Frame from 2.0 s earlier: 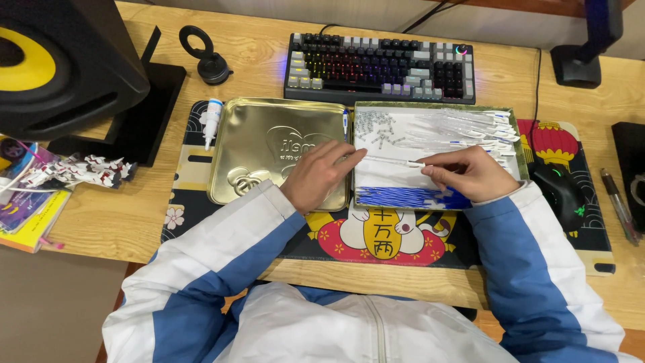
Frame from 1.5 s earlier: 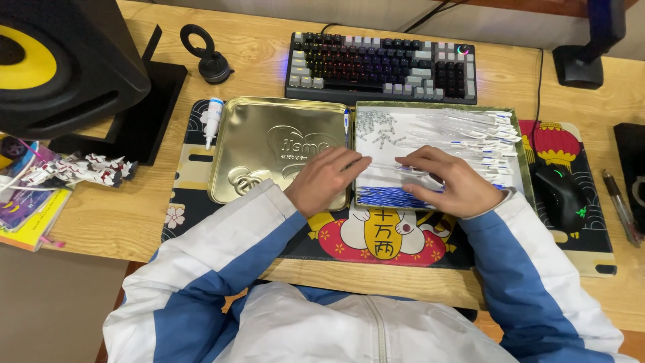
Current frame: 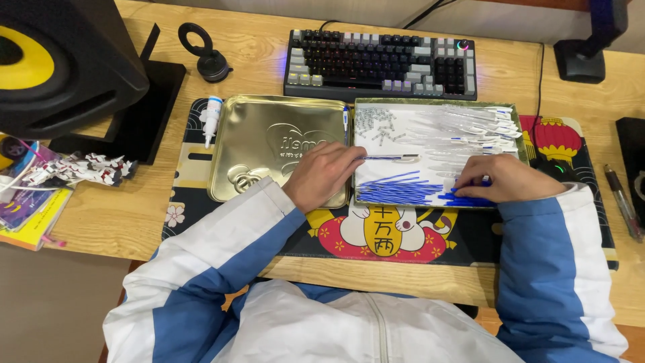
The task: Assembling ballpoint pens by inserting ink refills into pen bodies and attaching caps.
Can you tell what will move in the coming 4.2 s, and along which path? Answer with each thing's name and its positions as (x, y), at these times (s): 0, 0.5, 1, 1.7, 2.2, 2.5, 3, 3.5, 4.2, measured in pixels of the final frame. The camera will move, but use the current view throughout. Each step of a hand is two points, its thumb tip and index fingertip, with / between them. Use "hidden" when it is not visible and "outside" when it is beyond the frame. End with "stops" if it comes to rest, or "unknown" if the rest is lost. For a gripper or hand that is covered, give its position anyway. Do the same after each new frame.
clear pen barrel with white clip: (389, 157) (392, 159) (392, 157) (392, 162) (391, 165) (395, 170) (384, 176) stops
blue pen cap: (468, 186) (452, 160) (450, 160) (453, 169) (453, 176) (461, 171) (432, 183) (424, 175) (414, 181)
left hand: (362, 165)/(364, 156) (361, 166)/(365, 156) (356, 164)/(367, 153) (350, 164)/(365, 156) (355, 165)/(370, 159) (367, 174)/(381, 167) (370, 179)/(384, 168) (371, 180)/(385, 166) (371, 183)/(387, 171)
right hand: (459, 197)/(452, 189) (445, 163)/(434, 153) (433, 160)/(428, 154) (426, 169)/(417, 155) (422, 172)/(417, 161) (440, 171)/(432, 168) (416, 182)/(396, 174) (402, 180)/(406, 170) (408, 188)/(388, 172)

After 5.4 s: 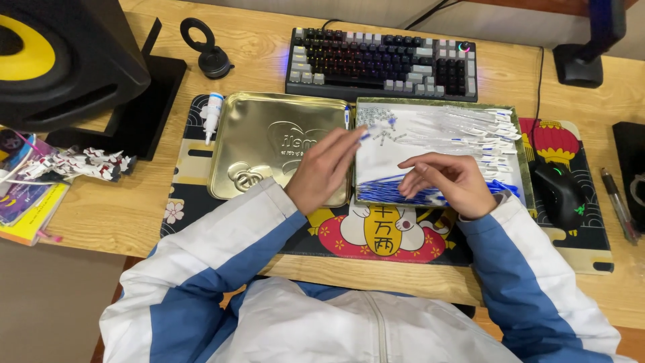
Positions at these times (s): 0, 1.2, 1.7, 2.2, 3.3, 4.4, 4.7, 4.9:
clear pen barrel with white clip: (355, 143) (343, 133) (345, 128) stops
blue pen cap: (365, 136) (341, 121) (345, 115) stops
left hand: (353, 149)/(368, 130) (348, 161)/(347, 144) (349, 159)/(348, 134) stops
right hand: (418, 166)/(401, 165) (411, 175)/(394, 174) (412, 177)/(395, 175) (434, 168)/(429, 161) (463, 194)/(453, 188) (474, 154)/(475, 141) (473, 156)/(471, 146) (472, 156)/(471, 146)

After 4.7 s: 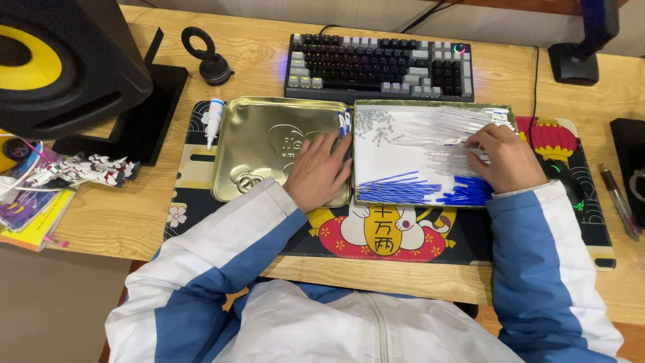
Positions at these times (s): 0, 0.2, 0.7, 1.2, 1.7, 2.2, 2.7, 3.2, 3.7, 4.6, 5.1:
clear pen barrel with white clip: hidden hidden hidden hidden hidden hidden hidden (457, 159) (416, 137) (397, 133) (381, 147)
left hand: (350, 161)/(350, 135) (349, 160)/(349, 136) (350, 159)/(349, 136) (350, 160)/(349, 135) (350, 161)/(349, 135) (349, 160)/(350, 135) (350, 160)/(349, 135) (350, 160)/(351, 134) (353, 159)/(353, 135) (352, 148)/(357, 126) (354, 155)/(369, 144)
right hand: (470, 155)/(468, 145) (469, 155)/(468, 145) (466, 158)/(466, 146) (467, 156)/(470, 148) (468, 159)/(468, 150) (468, 159)/(468, 150) (470, 160)/(468, 151) (464, 164)/(464, 157) (435, 145)/(432, 137) (424, 137)/(427, 134) (398, 146)/(394, 140)

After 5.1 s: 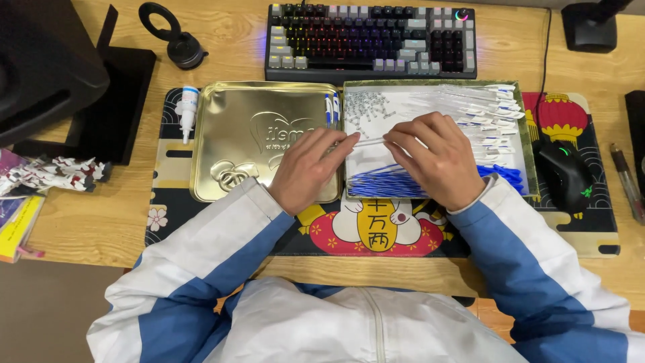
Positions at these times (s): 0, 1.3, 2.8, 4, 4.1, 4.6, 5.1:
clear pen barrel with white clip: (372, 142) (368, 122) (369, 122) (381, 138) (381, 139) stops
left hand: (343, 151)/(358, 139) (337, 140)/(348, 125) (337, 141)/(345, 128) (343, 152)/(355, 138) (342, 152)/(357, 139) (347, 156)/(359, 141) (348, 157)/(358, 144)
right hand: (391, 140)/(386, 134) (354, 148)/(347, 132) (377, 141)/(376, 134) (424, 123)/(419, 120) (418, 130)/(414, 124) (381, 182)/(373, 164) (378, 186)/(374, 180)

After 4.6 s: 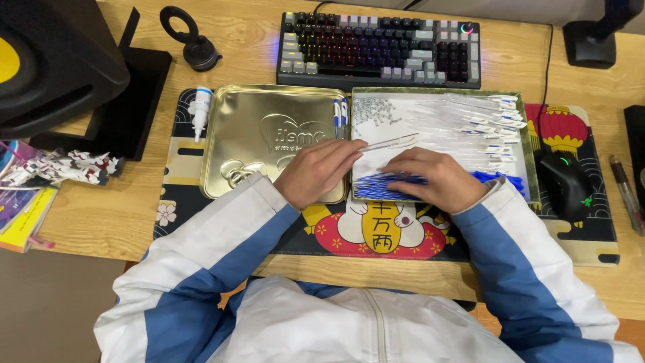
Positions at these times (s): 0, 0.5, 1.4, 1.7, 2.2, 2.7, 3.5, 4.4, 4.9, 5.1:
clear pen barrel with white clip: (389, 143) (391, 146) (390, 141) (384, 129) (390, 135) (390, 139) (391, 141) (393, 144) (395, 155) (392, 151)
blue ink refill: hidden (396, 183) (412, 159) (428, 127) (432, 129) (426, 131) (428, 132) (430, 143) (444, 154) (396, 150)
right hand: (388, 185)/(381, 167) (385, 189)/(381, 183) (414, 154)/(405, 148) (438, 135)/(428, 128) (441, 130)/(429, 121) (439, 131)/(426, 122) (446, 136)/(431, 124) (442, 148)/(424, 132) (491, 144)/(464, 104) (490, 130)/(481, 135)

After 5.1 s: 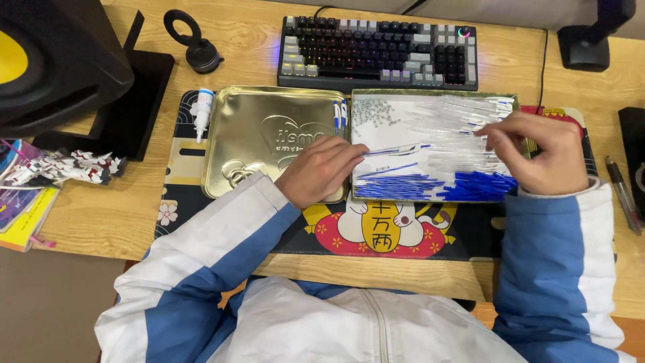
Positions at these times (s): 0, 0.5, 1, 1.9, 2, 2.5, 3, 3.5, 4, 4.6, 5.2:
blue pen cap: hidden hidden hidden hidden hidden hidden (468, 198) (433, 156) (443, 159) (446, 151) (446, 154)
right hand: (486, 129)/(477, 134) (471, 198)/(463, 191) (475, 197)/(469, 192) (482, 194)/(478, 192) (483, 196)/(480, 193) (483, 204)/(478, 201) (479, 205)/(471, 202) (439, 164)/(428, 142) (431, 159)/(423, 152) (434, 155)/(430, 145) (436, 157)/(431, 149)

